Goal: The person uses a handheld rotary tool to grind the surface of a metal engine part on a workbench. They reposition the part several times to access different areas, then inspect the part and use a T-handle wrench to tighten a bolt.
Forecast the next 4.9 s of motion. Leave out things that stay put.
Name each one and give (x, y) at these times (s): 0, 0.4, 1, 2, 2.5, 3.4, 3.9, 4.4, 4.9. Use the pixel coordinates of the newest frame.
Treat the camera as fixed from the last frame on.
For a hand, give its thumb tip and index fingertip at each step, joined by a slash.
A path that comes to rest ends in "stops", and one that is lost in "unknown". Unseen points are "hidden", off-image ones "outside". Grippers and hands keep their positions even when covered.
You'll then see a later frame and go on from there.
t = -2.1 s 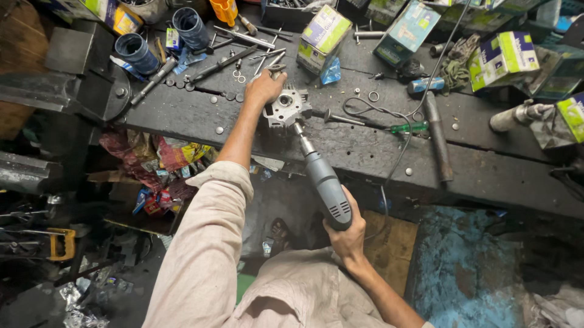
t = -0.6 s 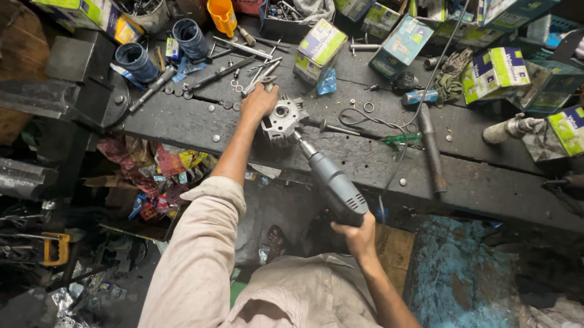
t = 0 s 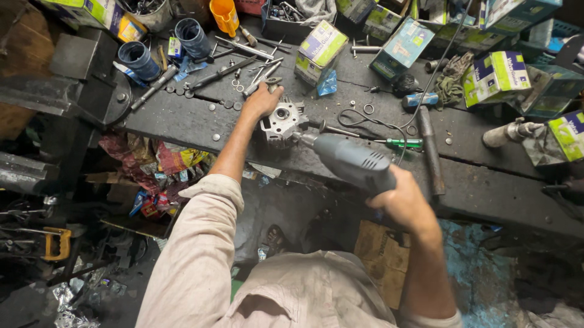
grey electric drill with grinding bit: (349, 159) (357, 161) (327, 190) (361, 150) (339, 180) (352, 145) (348, 170) (329, 188) (345, 153)
right hand: (372, 202)/(367, 170) (375, 197)/(371, 180) (329, 228)/(343, 197) (391, 186)/(380, 167) (340, 220)/(339, 211) (384, 180)/(374, 157) (362, 207)/(357, 192) (332, 228)/(342, 191) (385, 182)/(373, 143)

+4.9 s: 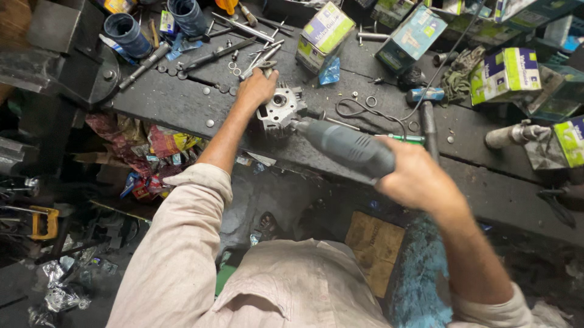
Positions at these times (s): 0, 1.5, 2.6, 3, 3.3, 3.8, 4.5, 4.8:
grey electric drill with grinding bit: (343, 148) (349, 179) (355, 174) (405, 211) (406, 219) (383, 214) (387, 216) (384, 219)
finned metal cylinder head with intake pipe: (279, 105) (283, 128) (278, 133) (270, 138) (266, 113) (261, 121) (239, 190) (264, 235)
left hand: (277, 70)/(256, 71) (264, 106)/(243, 105) (255, 115)/(242, 118) (221, 101)/(248, 100) (226, 72)/(236, 64) (278, 96)/(267, 85) (196, 161)/(223, 162) (225, 200)/(242, 204)
right hand: (383, 180)/(373, 139) (357, 210)/(374, 179) (353, 214)/(373, 180) (385, 256)/(404, 235) (391, 267)/(422, 240) (381, 266)/(401, 235) (391, 265)/(403, 235) (391, 270)/(399, 238)

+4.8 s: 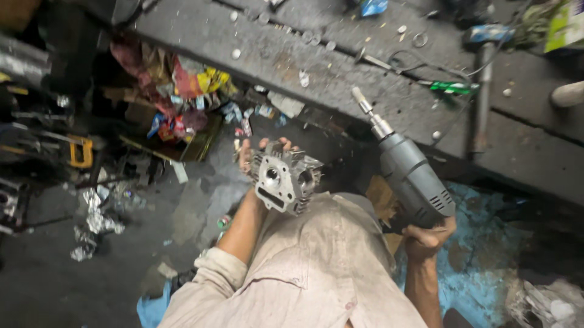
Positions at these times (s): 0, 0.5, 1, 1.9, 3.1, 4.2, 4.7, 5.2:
grey electric drill with grinding bit: (411, 175) (376, 195) (376, 197) (458, 160) (440, 84) (461, 146) (417, 104) (351, 3)
finned metal cylinder head with intake pipe: (283, 179) (278, 212) (285, 226) (321, 118) (322, 62) (325, 83) (331, 80) (335, 81)
left hand: (246, 141)/(263, 145) (255, 175)/(276, 171) (263, 194)/(282, 185) (273, 104)/(293, 91) (321, 38)/(327, 37) (288, 55)/(293, 41) (256, 34)/(280, 38) (252, 32)/(278, 42)
right hand: (409, 226)/(424, 196) (389, 237)/(408, 202) (393, 239)/(407, 203) (474, 206)/(480, 166) (488, 115)/(468, 60) (464, 199)/(470, 167) (459, 143)/(450, 85) outside

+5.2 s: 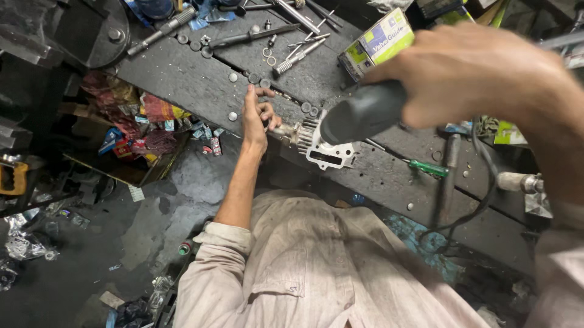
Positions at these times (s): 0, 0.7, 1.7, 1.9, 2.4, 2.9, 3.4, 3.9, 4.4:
grey electric drill with grinding bit: (362, 112) (404, 172) (398, 204) (393, 198) (394, 207) (370, 199) (376, 193) (375, 194) (380, 191)
finned metal cylinder head with intake pipe: (324, 143) (316, 142) (299, 144) (301, 137) (293, 125) (309, 126) stops
left hand: (248, 88)/(272, 97) (256, 107)/(263, 114) (282, 155)/(274, 141) (279, 131)/(278, 124) (222, 114)/(240, 101) (287, 117)/(268, 97) (396, 230)/(386, 191) (398, 230)/(384, 192) (405, 220)/(391, 185)
right hand: (437, 109)/(387, 90) (438, 219)/(430, 171) (400, 251)/(406, 226) (397, 247)/(402, 220) (392, 252)/(401, 226) (375, 245)/(381, 219) (378, 242)/(378, 221) (376, 241)/(378, 219) (378, 236)/(380, 216)

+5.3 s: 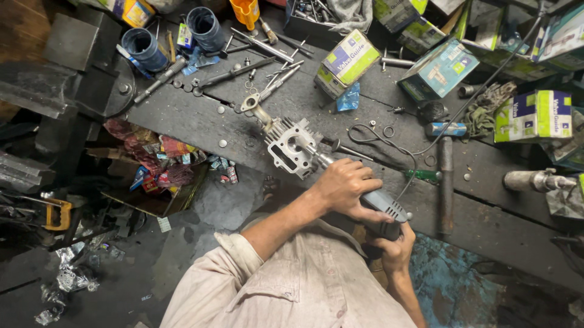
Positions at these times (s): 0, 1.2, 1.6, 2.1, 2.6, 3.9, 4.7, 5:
grey electric drill with grinding bit: (367, 191) (358, 200) (364, 207) (357, 201) (357, 200) (359, 195) (362, 202) (363, 207)
left hand: (386, 222)/(372, 187) (374, 232)/(367, 193) (376, 242)/(374, 202) (368, 235)/(366, 195) (368, 234)/(365, 194) (371, 232)/(366, 191) (373, 240)/(371, 198) (373, 244)/(371, 203)
right hand: (375, 238)/(381, 216) (366, 246)/(375, 224) (366, 252)/(381, 229) (359, 246)/(377, 223) (361, 246)/(374, 226) (366, 242)/(375, 224) (368, 247)/(379, 229) (365, 252)/(381, 230)

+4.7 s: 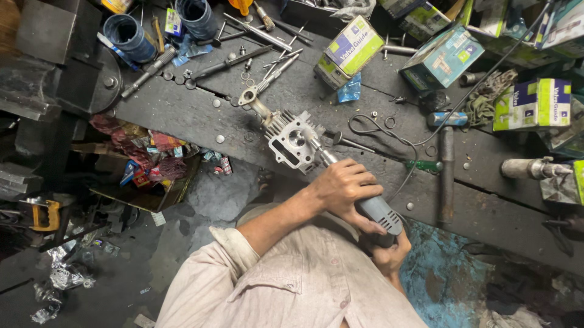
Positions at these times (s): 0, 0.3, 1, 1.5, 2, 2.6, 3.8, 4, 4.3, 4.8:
grey electric drill with grinding bit: (364, 194) (365, 199) (365, 208) (360, 209) (357, 207) (354, 201) (359, 191) (353, 196) stops
left hand: (378, 233)/(375, 191) (378, 237)/(375, 196) (380, 250)/(375, 206) (376, 249)/(371, 205) (373, 246)/(366, 202) (371, 238)/(366, 197) (370, 229)/(368, 188) stops
right hand: (369, 237)/(379, 219) (367, 242)/(381, 220) (370, 252)/(383, 224) (365, 250)/(379, 221) (368, 250)/(378, 218) (371, 241)/(381, 213) (360, 231)/(378, 207) (362, 233)/(376, 207) (358, 232)/(376, 207) (360, 236)/(377, 214)

